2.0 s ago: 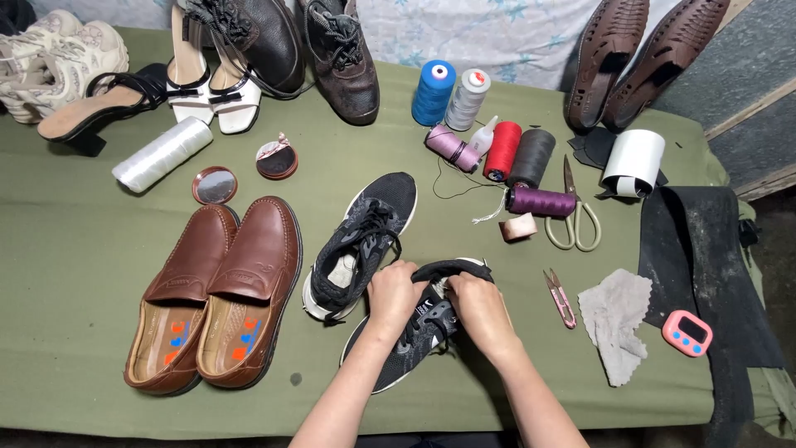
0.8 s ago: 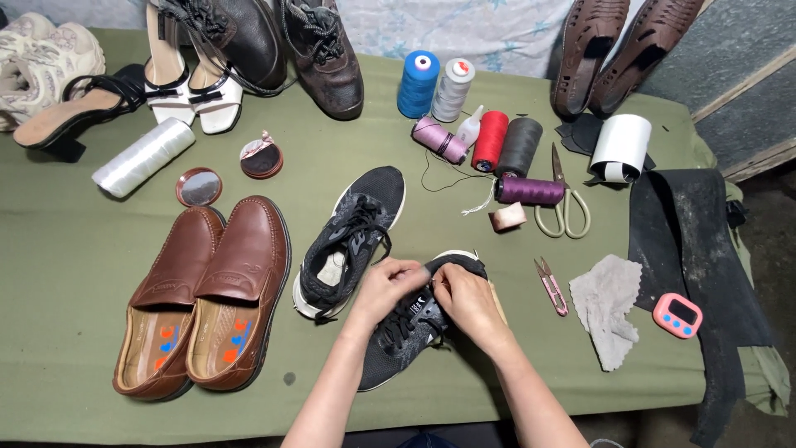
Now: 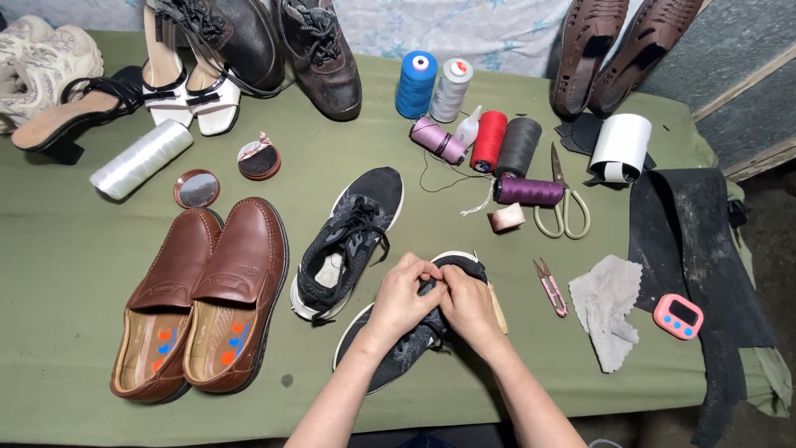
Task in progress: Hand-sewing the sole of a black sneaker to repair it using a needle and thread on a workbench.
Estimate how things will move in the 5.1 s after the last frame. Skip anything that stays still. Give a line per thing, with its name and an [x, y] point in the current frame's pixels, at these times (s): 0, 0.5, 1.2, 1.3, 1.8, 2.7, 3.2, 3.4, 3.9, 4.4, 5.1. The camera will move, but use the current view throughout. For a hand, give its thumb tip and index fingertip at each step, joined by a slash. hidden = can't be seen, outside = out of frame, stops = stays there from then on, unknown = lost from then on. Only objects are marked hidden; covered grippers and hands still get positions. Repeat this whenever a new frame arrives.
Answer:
left hand: [439, 289]/[439, 278] [427, 283]/[430, 275] [417, 271]/[416, 267] [417, 273]/[408, 264] [427, 294]/[422, 300] [421, 296]/[417, 301] [420, 291]/[419, 297] [419, 288]/[421, 293] [424, 284]/[419, 294] [427, 283]/[420, 294] [421, 292]/[422, 296]

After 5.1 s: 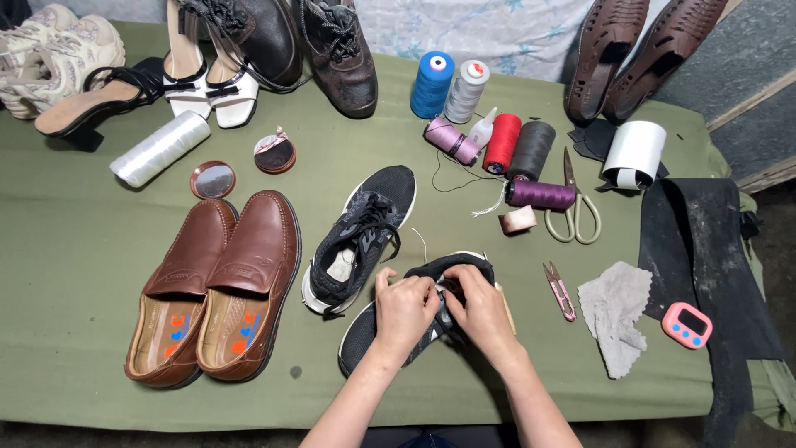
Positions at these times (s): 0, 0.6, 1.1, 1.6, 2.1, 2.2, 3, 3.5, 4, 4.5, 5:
black sneaker with white sole: [422, 314] [418, 321] [419, 320] [419, 322] [437, 341] [439, 342] [442, 339] [437, 335] [427, 328] stops
length of white sewing thread: [422, 241] [418, 241] [453, 286] [506, 271] [508, 297] [508, 301] [441, 298] hidden hidden hidden hidden
left hand: [431, 289]/[431, 293] [427, 277]/[430, 266] [426, 269]/[421, 273] [424, 266]/[430, 271] [430, 276]/[436, 289] [433, 275]/[439, 289] [434, 282]/[441, 298] [428, 282]/[419, 261] [418, 294]/[415, 283] [423, 290]/[413, 291] [420, 305]/[410, 290]
right hand: [448, 294]/[446, 274] [437, 289]/[436, 288] [462, 285]/[456, 286] [499, 285]/[494, 288] [510, 317]/[502, 319] [509, 322]/[503, 322] [477, 326]/[481, 335] [469, 315]/[477, 328] [452, 308]/[450, 299] [438, 318]/[449, 323] [452, 316]/[453, 298]

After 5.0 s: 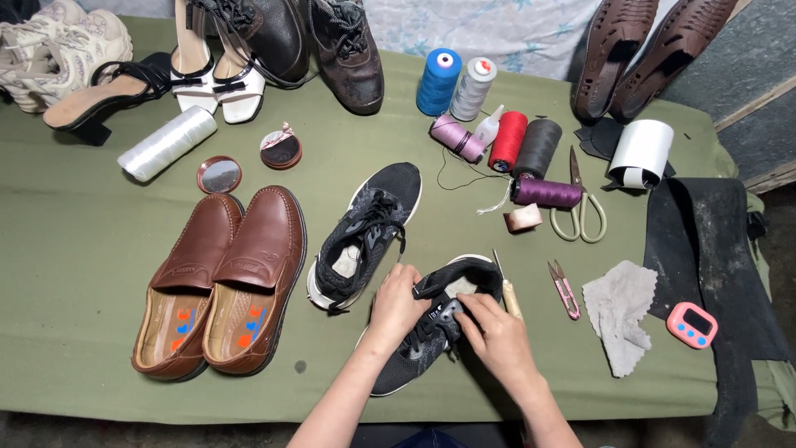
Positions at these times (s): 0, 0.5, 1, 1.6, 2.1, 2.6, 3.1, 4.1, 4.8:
black sneaker with white sole: [429, 325] [429, 322] [425, 320] [424, 317] [421, 313] [423, 315] [423, 314] [444, 315] [441, 319]
wooden-handled sewing awl: [509, 294] [509, 294] [509, 294] [533, 285] [456, 283] [462, 286] [458, 287] [479, 323] [470, 310]
left hand: [425, 302]/[415, 287] [422, 294]/[421, 282] [416, 277]/[419, 274] [407, 277]/[416, 266] [412, 272]/[412, 268] [410, 269]/[411, 269] [411, 268]/[410, 269] [442, 335]/[427, 292] [438, 325]/[423, 289]
right hand: [458, 313]/[459, 295] [419, 329]/[432, 304] [413, 318]/[426, 301] [540, 298]/[538, 287] [456, 283]/[456, 281] [465, 291]/[463, 284] [464, 295]/[459, 284] [478, 328]/[481, 309] [469, 311]/[471, 295]

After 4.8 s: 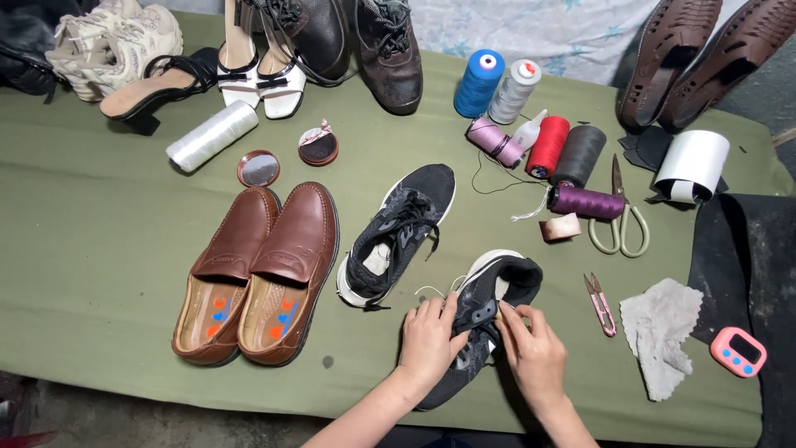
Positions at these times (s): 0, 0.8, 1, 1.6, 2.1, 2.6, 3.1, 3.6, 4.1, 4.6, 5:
black sneaker with white sole: [470, 326] [471, 324] [478, 331] [485, 335] [485, 335] [483, 320] stops
wooden-handled sewing awl: [502, 320] [500, 315] [519, 326] [526, 337] [524, 340] [512, 337] [518, 341] [520, 345] [522, 340] stops
length of white sewing thread: [430, 290] [430, 290] [430, 290] [467, 301] [470, 295] [476, 294] [482, 292] [488, 290] [488, 285] hidden hidden
left hand: [466, 332]/[453, 294] [477, 332]/[454, 294] [458, 301]/[444, 274] [464, 297]/[463, 302] [463, 296]/[468, 294] [493, 319]/[477, 287] [502, 325]/[481, 289] [484, 294]/[481, 295] [482, 291]/[483, 291] stops
right hand: [501, 320]/[503, 304] [499, 318]/[500, 302] [514, 333]/[517, 317] [521, 337]/[520, 319] [509, 340]/[517, 322] [502, 336]/[502, 322] [502, 338]/[505, 325] [508, 340]/[508, 324] [508, 336]/[505, 326] [508, 337]/[504, 321] [514, 341]/[515, 317]

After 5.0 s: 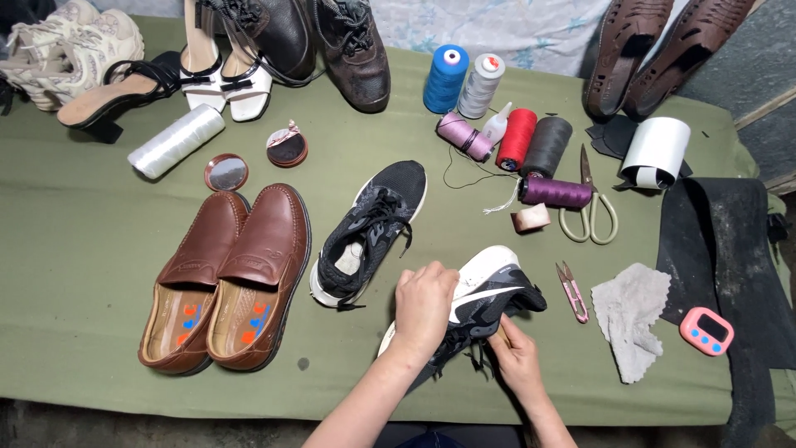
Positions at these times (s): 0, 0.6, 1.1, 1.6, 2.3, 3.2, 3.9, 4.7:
black sneaker with white sole: [464, 314] [465, 315] [465, 319] [464, 323] [460, 317] [438, 305] [449, 307] [443, 311]
wooden-handled sewing awl: [500, 330] [505, 334] [513, 334] [516, 335] [505, 336] [487, 326] [551, 340] [515, 322]
length of white sewing thread: hidden hidden hidden hidden hidden hidden [431, 256] [488, 290]
left hand: [456, 281]/[455, 281] [455, 275]/[450, 286] [454, 279]/[455, 283] [456, 279]/[457, 265] [487, 315]/[461, 297] [463, 285]/[427, 275] [442, 277]/[423, 281] [438, 262]/[440, 267]
right hand: [491, 331]/[491, 308] [494, 334]/[499, 309] [507, 337]/[510, 318] [514, 348]/[514, 324] [501, 346]/[507, 322] [490, 334]/[476, 314] [544, 355]/[557, 328] [502, 318]/[507, 306]

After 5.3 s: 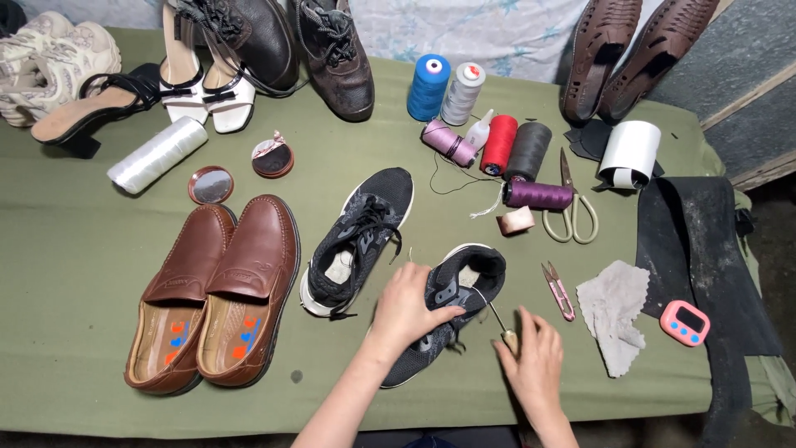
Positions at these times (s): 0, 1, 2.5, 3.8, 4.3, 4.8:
wooden-handled sewing awl: [509, 337] [559, 315] stops
length of white sewing thread: [484, 299] [489, 305] [472, 290] [480, 305] [479, 310] [467, 308]
left hand: [463, 312]/[432, 275] [435, 297]/[428, 275] [448, 301]/[430, 278] [453, 312]/[442, 288] [442, 313]/[444, 286] [441, 306]/[432, 280]
right hand: [497, 343]/[523, 309] [506, 323]/[500, 312] [559, 323]/[561, 302] [490, 302]/[482, 294] [469, 318]/[480, 310] [466, 312]/[470, 310]

